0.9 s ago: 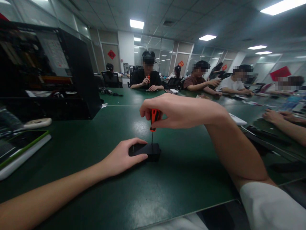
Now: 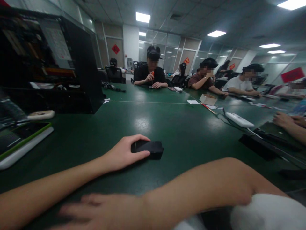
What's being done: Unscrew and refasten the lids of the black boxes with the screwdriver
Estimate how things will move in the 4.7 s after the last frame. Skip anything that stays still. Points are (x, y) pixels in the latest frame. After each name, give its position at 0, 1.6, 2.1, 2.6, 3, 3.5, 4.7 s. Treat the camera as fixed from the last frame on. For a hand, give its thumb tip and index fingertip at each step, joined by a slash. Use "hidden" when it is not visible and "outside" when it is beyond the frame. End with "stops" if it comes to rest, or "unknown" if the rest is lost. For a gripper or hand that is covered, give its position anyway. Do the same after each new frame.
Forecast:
orange and black screwdriver: hidden hidden hidden (123, 161) (132, 128) (134, 122) (154, 115)

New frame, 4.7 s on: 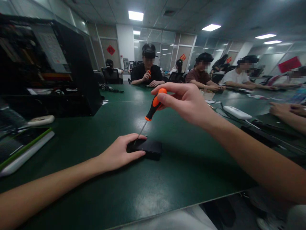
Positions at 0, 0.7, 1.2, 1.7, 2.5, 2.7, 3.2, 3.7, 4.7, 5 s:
orange and black screwdriver: (150, 115) (146, 126) (142, 131) (138, 148) (145, 130) (144, 131) (167, 134) (177, 130) stops
right hand: (157, 97)/(151, 97) (145, 114)/(140, 110) (140, 129)/(132, 123) (138, 157)/(127, 153) (148, 122)/(141, 123) (147, 127)/(129, 130) (176, 135)/(169, 131) (184, 130)/(176, 126) stops

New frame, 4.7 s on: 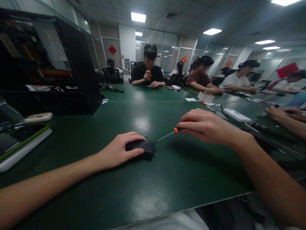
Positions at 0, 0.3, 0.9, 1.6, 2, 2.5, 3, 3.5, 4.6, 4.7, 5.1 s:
orange and black screwdriver: (178, 130) (178, 130) (176, 130) (176, 131) (177, 130) (173, 134) (162, 142) (162, 139) (153, 135) (153, 136) (157, 136)
left hand: (144, 149)/(147, 142) (144, 150)/(147, 142) (144, 150)/(146, 142) (144, 150)/(146, 142) (144, 149)/(146, 142) (144, 150)/(146, 142) (143, 148)/(145, 141) (138, 150)/(140, 141) (141, 150)/(142, 139) (141, 150)/(142, 139) (141, 145)/(141, 136)
right hand: (185, 131)/(177, 127) (185, 131)/(177, 128) (180, 130)/(173, 128) (182, 132)/(174, 129) (183, 131)/(175, 128) (176, 135)/(169, 134) (167, 146)/(161, 141) (167, 142)/(163, 136) (158, 140)/(153, 135) (157, 140)/(151, 136) (159, 141)/(155, 137)

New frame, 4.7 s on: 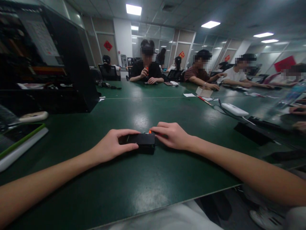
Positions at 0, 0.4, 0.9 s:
flat black box lid: (141, 139) (141, 137) (126, 117)
left hand: (140, 146)/(141, 135) (139, 141)/(140, 132) (121, 117)/(132, 118)

